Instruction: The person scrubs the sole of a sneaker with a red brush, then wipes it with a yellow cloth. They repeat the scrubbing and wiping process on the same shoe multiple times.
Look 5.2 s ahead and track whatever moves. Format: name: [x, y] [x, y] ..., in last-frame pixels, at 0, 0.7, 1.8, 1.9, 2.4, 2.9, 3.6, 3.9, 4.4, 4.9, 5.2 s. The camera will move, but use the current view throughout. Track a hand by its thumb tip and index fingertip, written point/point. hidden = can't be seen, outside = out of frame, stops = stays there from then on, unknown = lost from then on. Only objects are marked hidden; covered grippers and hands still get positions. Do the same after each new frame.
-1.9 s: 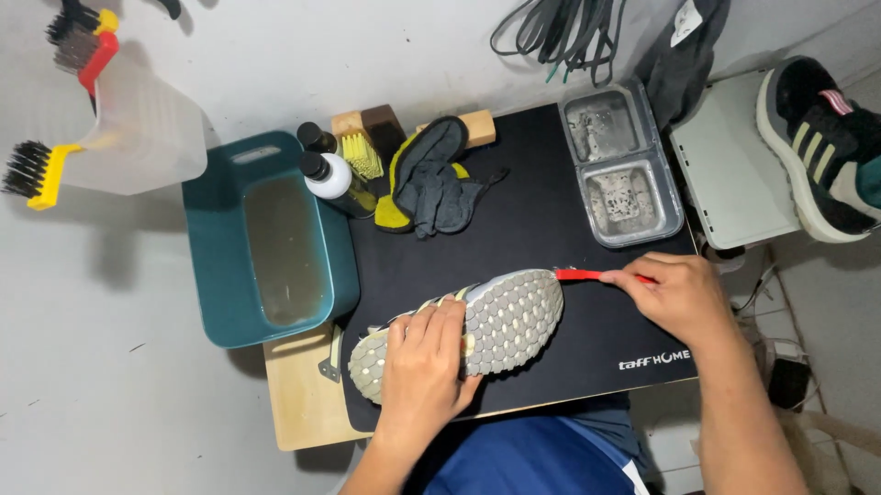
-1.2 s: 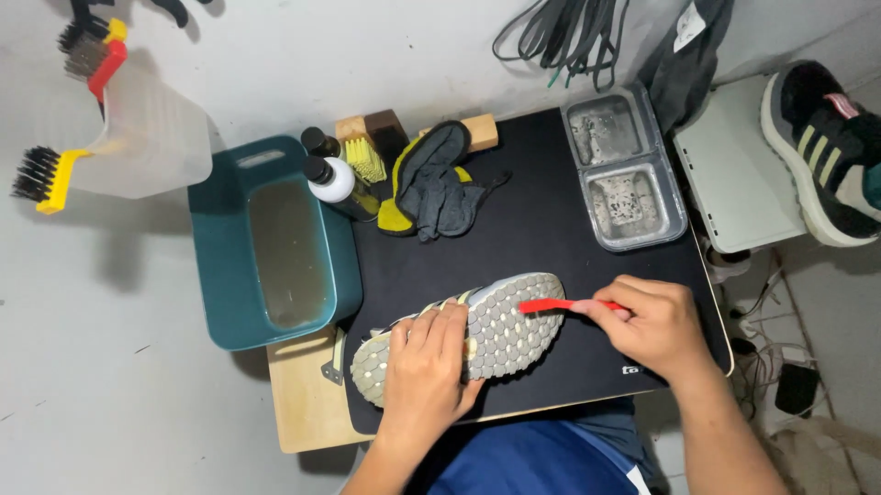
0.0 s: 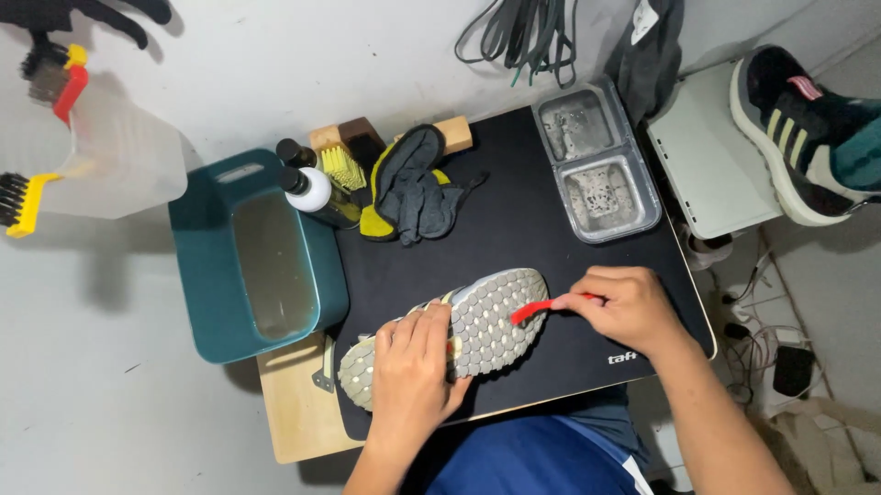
red scrubbing brush: [555, 304] [593, 276] [545, 335] [562, 312] [623, 277] [653, 230] [629, 132] [623, 138] [634, 156] [636, 168] [641, 161]
right hand: [557, 300]/[568, 302] [591, 277]/[612, 282] [551, 327]/[581, 320] [563, 309]/[586, 303] [619, 296]/[639, 283] [633, 243]/[662, 175] [635, 147]/[639, 119] [636, 151]/[634, 124] [639, 166]/[648, 141] [642, 180]/[671, 156] [648, 171]/[674, 156]

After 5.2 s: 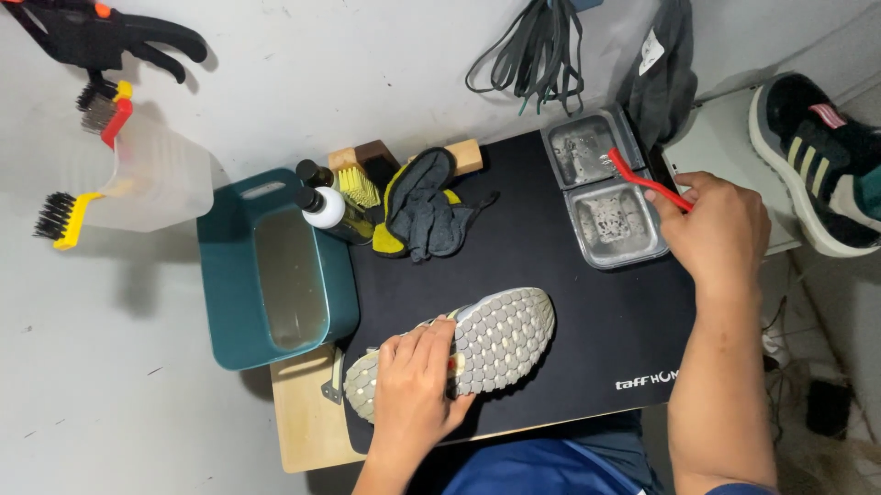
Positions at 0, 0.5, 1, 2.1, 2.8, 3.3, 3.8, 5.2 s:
red scrubbing brush: [647, 183] [635, 182] [632, 180] [638, 188] [647, 187] [562, 309] [540, 329] [560, 317]
right hand: [654, 193]/[680, 178] [656, 195]/[666, 182] [658, 195]/[653, 186] [660, 198]/[658, 196] [659, 197]/[663, 197] [583, 327]/[571, 299] [585, 351]/[553, 328] [586, 349]/[568, 316]

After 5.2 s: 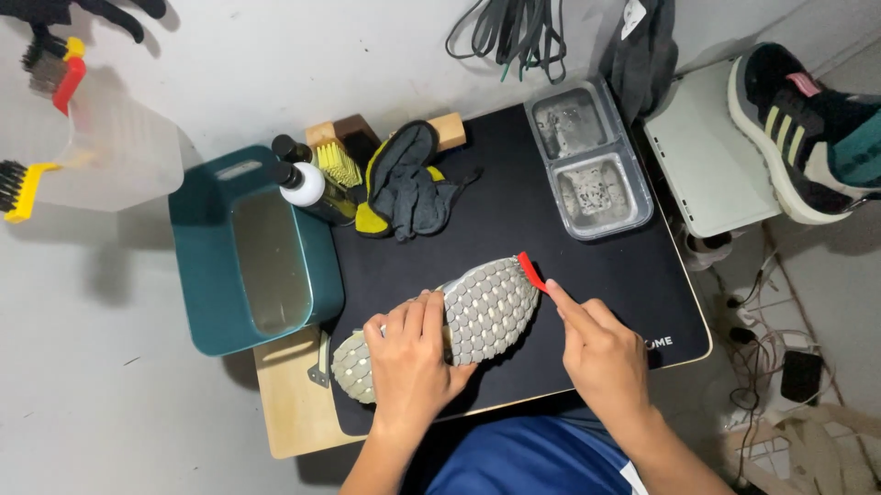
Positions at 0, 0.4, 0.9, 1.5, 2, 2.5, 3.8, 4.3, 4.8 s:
red scrubbing brush: [545, 289] [554, 290] [552, 282] [562, 302] [561, 314] [567, 318] [554, 310] [557, 309] [566, 315]
right hand: [572, 319]/[553, 287] [578, 316]/[561, 287] [575, 309]/[558, 278] [585, 330]/[566, 298] [588, 343]/[565, 307] [594, 347]/[571, 310] [573, 336]/[558, 304] [580, 340]/[561, 305] [589, 339]/[569, 309]

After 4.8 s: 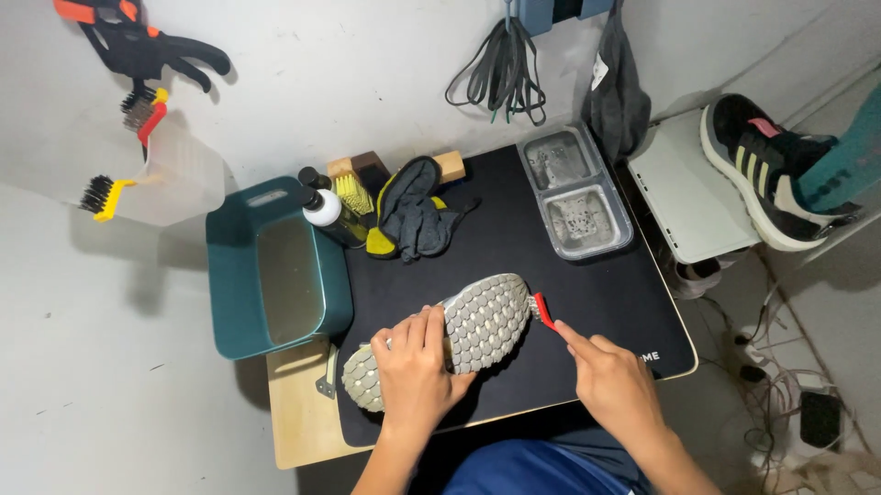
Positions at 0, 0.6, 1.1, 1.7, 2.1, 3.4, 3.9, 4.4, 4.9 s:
grey sneaker with knobbly sole: [438, 341] [438, 342] [497, 327] [475, 326] [458, 321] [465, 297] [453, 302] [449, 298] [417, 298]
red scrubbing brush: [555, 327] [574, 334] [615, 339] [573, 345] [573, 341] [592, 347] [595, 334] stops
left hand: [470, 377]/[436, 313] [470, 374]/[435, 314] [501, 372]/[467, 318] [539, 385]/[485, 327] [516, 381]/[470, 303] [529, 341]/[488, 278] [513, 339]/[468, 276] [513, 334]/[463, 273] [447, 329]/[373, 252]
right hand: [576, 349]/[557, 321] [587, 353]/[573, 327] [562, 368]/[572, 323] [579, 376]/[558, 322] [656, 371]/[576, 331] [627, 370]/[597, 336] [615, 353]/[597, 327] [605, 358]/[591, 334] [598, 354]/[596, 322]

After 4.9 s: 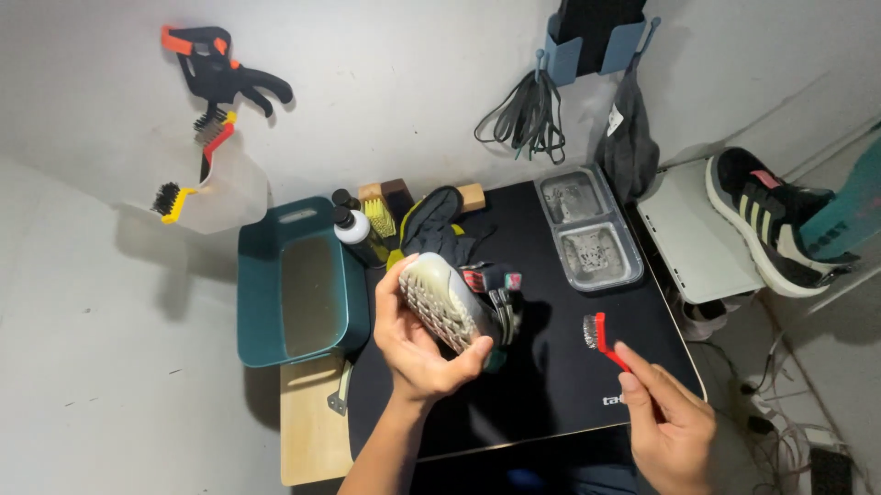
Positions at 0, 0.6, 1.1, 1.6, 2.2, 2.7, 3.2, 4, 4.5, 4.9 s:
grey sneaker with knobbly sole: [457, 305] [484, 338] [471, 356] [449, 346] [456, 355] stops
red scrubbing brush: [613, 356] [564, 365] [535, 376] [549, 332] [497, 364] [504, 355] [519, 331] [503, 338] [516, 319] [515, 324]
left hand: [485, 336]/[419, 261] [471, 332]/[433, 269] [482, 389]/[421, 300] [469, 394]/[420, 307] [455, 418]/[422, 352] [441, 413]/[414, 343] stops
right hand: [621, 374]/[620, 343] [539, 386]/[539, 349] [515, 399]/[512, 390] [564, 343]/[553, 331] [498, 364]/[542, 365] [497, 359]/[543, 355] [512, 337]/[554, 340] [495, 344]/[539, 340] [509, 325]/[553, 325] [507, 329]/[551, 328]

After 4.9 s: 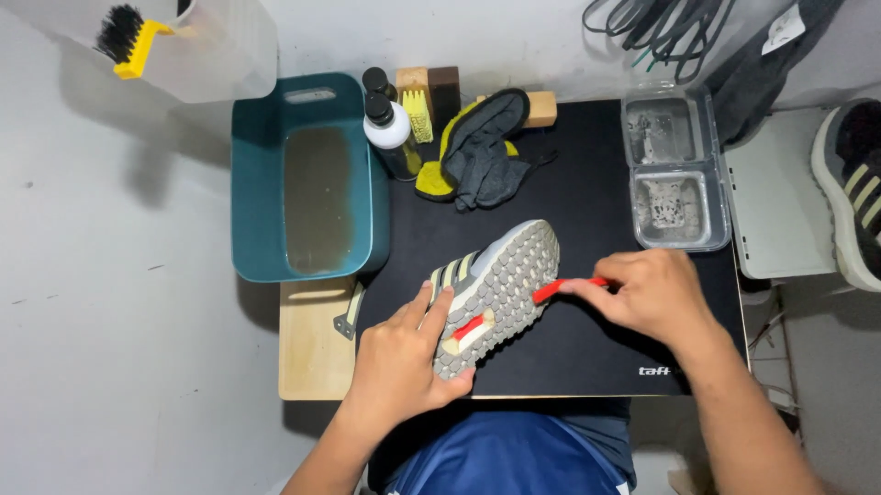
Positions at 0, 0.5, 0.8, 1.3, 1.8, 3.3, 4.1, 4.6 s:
red scrubbing brush: [569, 285] [576, 260] [545, 289] [562, 270] [584, 252] [525, 277] [555, 232] [541, 251]
right hand: [559, 290]/[612, 297] [564, 270]/[624, 278] [540, 292]/[597, 296] [556, 276]/[616, 282] [572, 265]/[625, 272] [524, 276]/[587, 269] [545, 243]/[605, 240] [537, 257]/[597, 255]

